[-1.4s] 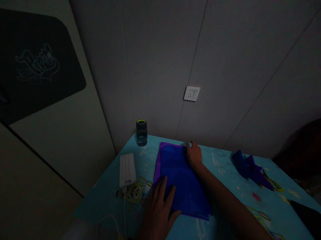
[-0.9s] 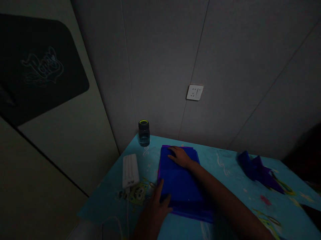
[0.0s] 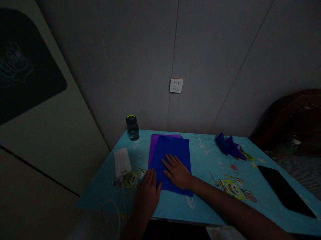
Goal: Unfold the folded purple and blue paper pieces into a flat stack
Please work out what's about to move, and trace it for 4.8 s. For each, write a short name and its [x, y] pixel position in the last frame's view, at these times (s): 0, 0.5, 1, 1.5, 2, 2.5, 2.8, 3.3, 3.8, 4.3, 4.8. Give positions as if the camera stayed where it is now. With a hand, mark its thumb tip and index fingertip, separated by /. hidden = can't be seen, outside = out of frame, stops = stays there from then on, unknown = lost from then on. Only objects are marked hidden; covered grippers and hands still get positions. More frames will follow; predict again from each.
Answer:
stack of blue and purple paper sheets: [153, 150] [153, 150] [174, 161] [188, 170] [212, 153] [183, 167] [165, 158] stops
creased blue paper sheet: [172, 163] [170, 160] [175, 161] [192, 170] [219, 155] [184, 167] [165, 158] stops
blue origami paper: [223, 144] [223, 144] [223, 144] [223, 144] [223, 144] [223, 144] [222, 140] [183, 143] [175, 156] [178, 159] [179, 161]
left hand: [158, 182]/[156, 172] [158, 183]/[157, 173] [155, 163]/[153, 158] [157, 157]/[157, 154] [169, 147]/[165, 142] [160, 153]/[158, 149] [160, 151]/[156, 142] [176, 160]/[171, 148] [170, 156]/[167, 142] [176, 162]/[175, 148] [173, 160]/[175, 149]
right hand: [164, 170]/[161, 158] [160, 145]/[161, 139] [188, 151]/[185, 148] [188, 154]/[185, 153] [199, 144]/[195, 142] [190, 154]/[192, 153] [225, 147]/[224, 146] [190, 156]/[190, 156] [182, 159]/[177, 157] [181, 158]/[181, 154] [186, 160]/[184, 163]

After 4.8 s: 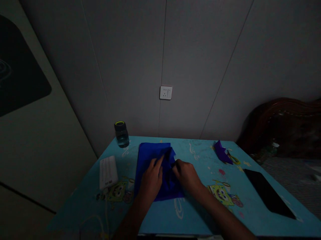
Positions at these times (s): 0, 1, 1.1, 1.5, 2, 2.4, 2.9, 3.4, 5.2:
blue origami paper: [169, 168] [173, 167] [172, 168] [176, 170] [194, 168] [187, 192] [160, 171] [159, 167] [165, 162]
right hand: [175, 167]/[173, 170] [186, 159]/[186, 164] [187, 158]/[187, 163] [204, 155]/[198, 156] [231, 156]/[233, 166] [199, 152]/[199, 157] [166, 141]/[167, 139] [165, 178]/[162, 162] [257, 186]/[265, 179]

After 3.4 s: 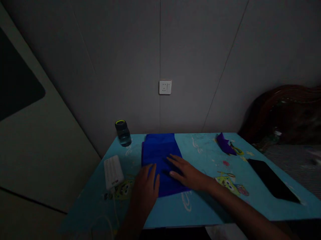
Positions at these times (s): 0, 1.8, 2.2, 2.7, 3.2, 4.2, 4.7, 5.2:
purple origami paper: [225, 145] [225, 145] [225, 145] [221, 140] [185, 147] [194, 155] [193, 159] [196, 159]
right hand: [171, 174]/[166, 158] [261, 175]/[269, 167] [261, 172]/[271, 160] [224, 148]/[221, 147] [193, 163]/[195, 161] [202, 154]/[202, 150] stops

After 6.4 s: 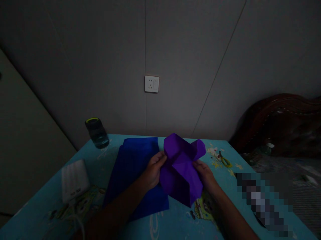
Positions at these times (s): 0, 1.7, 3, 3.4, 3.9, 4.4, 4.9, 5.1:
stack of blue and purple paper sheets: [136, 176] [136, 176] [139, 180] [147, 168] [155, 162] [152, 166] [147, 183] [143, 186]
purple origami paper: [182, 168] [144, 172] [139, 177] [147, 170] [156, 167] [152, 171] [147, 188] [143, 190]
left hand: [169, 157]/[172, 154] [122, 219]/[129, 197] [120, 179]/[118, 170] [128, 167]/[126, 156] [140, 161]/[133, 150] [137, 164]/[131, 152] [139, 174]/[133, 163] [137, 174]/[133, 162]
right hand: [191, 163]/[187, 158] [150, 139]/[148, 138] [158, 157]/[158, 156] [167, 155]/[169, 148] [178, 156]/[178, 151] [177, 151]/[190, 138] [153, 154]/[147, 139] [153, 157]/[144, 142]

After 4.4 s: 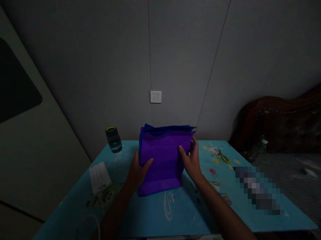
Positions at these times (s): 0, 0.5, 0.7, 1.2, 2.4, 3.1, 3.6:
stack of blue and purple paper sheets: [163, 159] [160, 170] [158, 172] [158, 166] [169, 160] [169, 164] [153, 166]
purple origami paper: [163, 163] [161, 173] [158, 174] [159, 166] [167, 161] [169, 164] [153, 166]
left hand: [152, 158]/[146, 150] [153, 166]/[148, 158] [152, 165]/[148, 157] [141, 160]/[134, 152] [137, 164]/[133, 153] [146, 164]/[146, 164] [134, 160]/[132, 151]
right hand: [181, 146]/[190, 136] [165, 147]/[159, 137] [165, 149]/[158, 139] [170, 145]/[170, 138] [188, 160]/[189, 157] [192, 160]/[192, 160] [170, 153]/[174, 156]

